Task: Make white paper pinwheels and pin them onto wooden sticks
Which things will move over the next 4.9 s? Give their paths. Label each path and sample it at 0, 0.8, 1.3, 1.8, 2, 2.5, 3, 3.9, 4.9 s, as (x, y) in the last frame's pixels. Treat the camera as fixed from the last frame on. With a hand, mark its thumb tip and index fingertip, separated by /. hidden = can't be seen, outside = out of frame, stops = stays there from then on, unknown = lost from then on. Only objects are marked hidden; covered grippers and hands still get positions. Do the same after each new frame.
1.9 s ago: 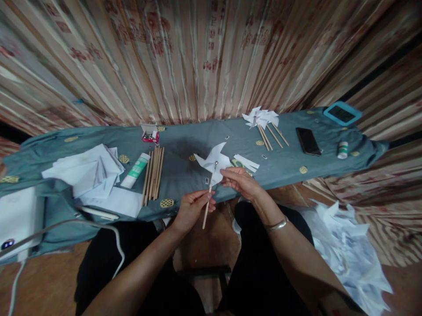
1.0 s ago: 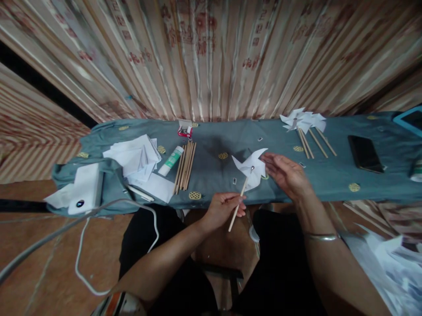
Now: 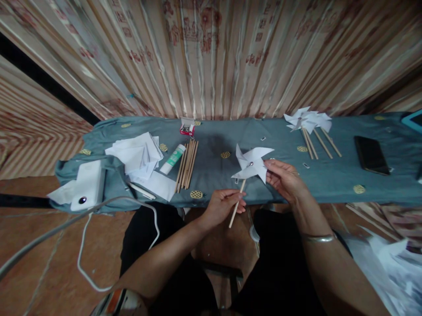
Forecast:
white paper pinwheel on a wooden stick: (249, 170) (254, 166) (254, 164) (255, 163) (255, 164) (255, 165) (256, 166) (253, 152) (301, 114)
left hand: (249, 193)/(248, 197) (248, 191)/(246, 191) (247, 190)/(246, 190) (247, 190)/(246, 190) (248, 190)/(246, 191) (247, 190)/(246, 191) (249, 192)/(248, 192) (249, 181)/(247, 185) (246, 195)/(243, 193)
right hand: (265, 164)/(265, 165) (261, 164)/(261, 166) (255, 167)/(255, 169) (255, 169)/(252, 169) (252, 169)/(251, 170) (251, 171)/(249, 172) (248, 172)/(247, 172) (245, 178)/(242, 179) (295, 132)/(297, 135)

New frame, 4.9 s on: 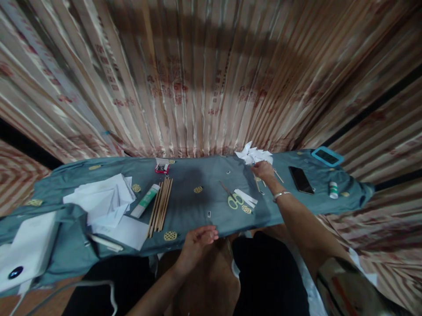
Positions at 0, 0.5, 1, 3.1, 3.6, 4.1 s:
white paper pinwheel on a wooden stick: (251, 156) (250, 159) (247, 159) (242, 162) stops
left hand: (216, 231)/(215, 228) (210, 230)/(210, 228) (208, 230)/(208, 228) unknown
right hand: (251, 168)/(252, 170) (251, 168)/(253, 167) (250, 166)/(252, 167) (190, 212)/(193, 198) stops

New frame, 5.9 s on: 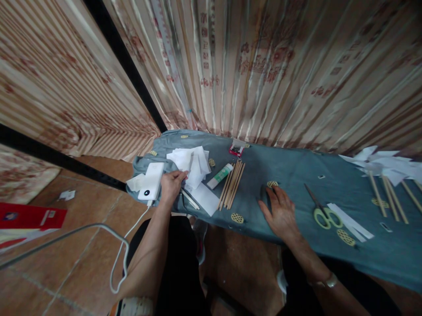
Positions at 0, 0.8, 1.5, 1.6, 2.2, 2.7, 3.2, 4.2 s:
white paper square: (189, 164) (194, 164) (190, 162) (187, 160) (169, 156) (201, 161) (271, 205) (288, 211)
white paper square: hidden (204, 167) (202, 166) (202, 167) (199, 167) (189, 161) stops
left hand: (187, 172)/(187, 178) (191, 174)/(192, 171) (185, 170)/(187, 170) (182, 169)/(184, 170) (168, 164)/(165, 169) (193, 169)/(195, 167) (251, 206)/(261, 205) (284, 221)/(283, 212)
right hand: (261, 201)/(266, 189) (261, 201)/(266, 189) (205, 163)/(211, 151) (209, 163)/(212, 151) (211, 161)/(209, 159) (216, 166)/(214, 162) (287, 213)/(285, 195) (298, 220)/(293, 218)

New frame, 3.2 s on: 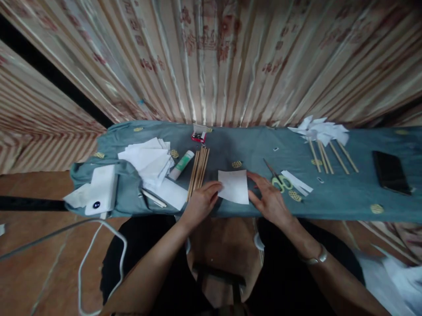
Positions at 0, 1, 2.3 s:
white paper square: (233, 187) (250, 188) (245, 188)
left hand: (216, 192)/(225, 189) (246, 198)/(246, 190) (237, 192)/(238, 184)
right hand: (247, 190)/(245, 174) (257, 194)/(254, 193) (252, 185)/(254, 188)

